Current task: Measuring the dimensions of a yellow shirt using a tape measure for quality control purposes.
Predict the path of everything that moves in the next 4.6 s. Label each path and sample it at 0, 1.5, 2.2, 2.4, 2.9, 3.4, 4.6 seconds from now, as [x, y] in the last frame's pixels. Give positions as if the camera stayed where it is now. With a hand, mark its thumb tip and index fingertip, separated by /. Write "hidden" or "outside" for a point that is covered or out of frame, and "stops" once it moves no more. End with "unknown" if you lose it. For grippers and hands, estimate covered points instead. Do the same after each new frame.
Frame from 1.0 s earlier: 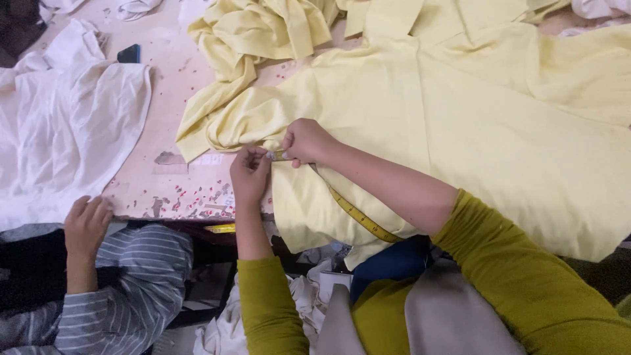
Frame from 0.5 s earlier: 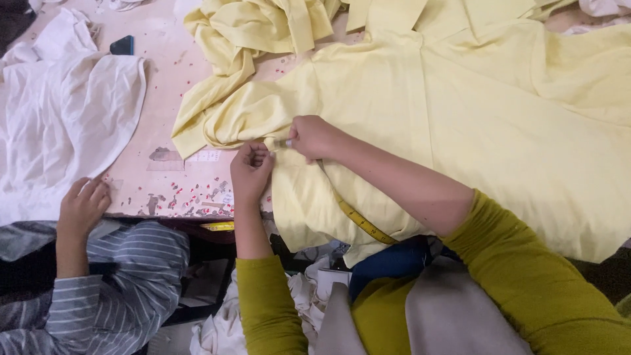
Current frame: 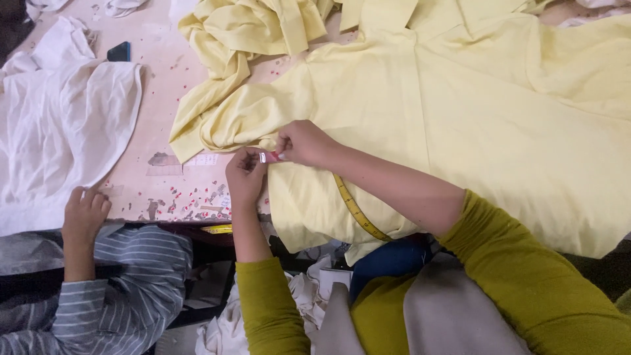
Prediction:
multicolored tape measure: [353, 208] [514, 142] [507, 146] [507, 147] [504, 148] [512, 98] [425, 106]
left hand: [266, 157]/[263, 155] [268, 156]/[264, 157] [265, 158]/[261, 156] [266, 159]/[262, 158] [266, 160]/[262, 157] [297, 104]/[294, 108] [410, 103]/[408, 99]
right hand: [281, 156]/[279, 154] outside outside outside outside outside [430, 85]/[431, 79]

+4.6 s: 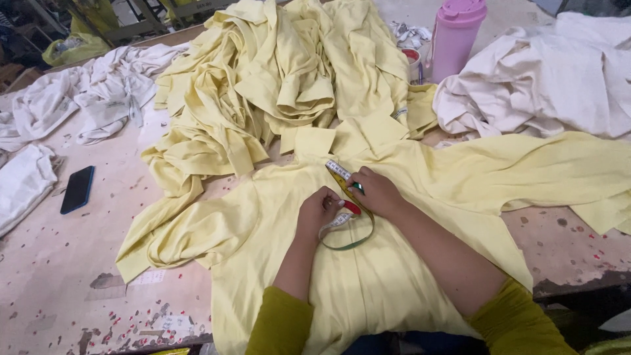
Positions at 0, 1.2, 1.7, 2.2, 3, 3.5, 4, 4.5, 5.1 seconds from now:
multicolored tape measure: [351, 207] [347, 195] [370, 211] [348, 179] [368, 204] [347, 242] [273, 191] [363, 204] [358, 224]
left hand: [340, 205]/[337, 201] [333, 193]/[330, 191] [291, 180]/[295, 182] [317, 198]/[292, 162] [448, 254]/[426, 218] [287, 192]/[290, 193] [187, 210]/[191, 203] [392, 243]/[372, 200] [339, 205]/[331, 186]
right hand: [351, 191]/[351, 186] [352, 191]/[351, 186] [404, 140]/[405, 124] [383, 172]/[368, 169] [353, 155]/[348, 108] [401, 166]/[413, 135] [388, 186]/[379, 172] [358, 137]/[347, 132] [346, 271]/[331, 235]

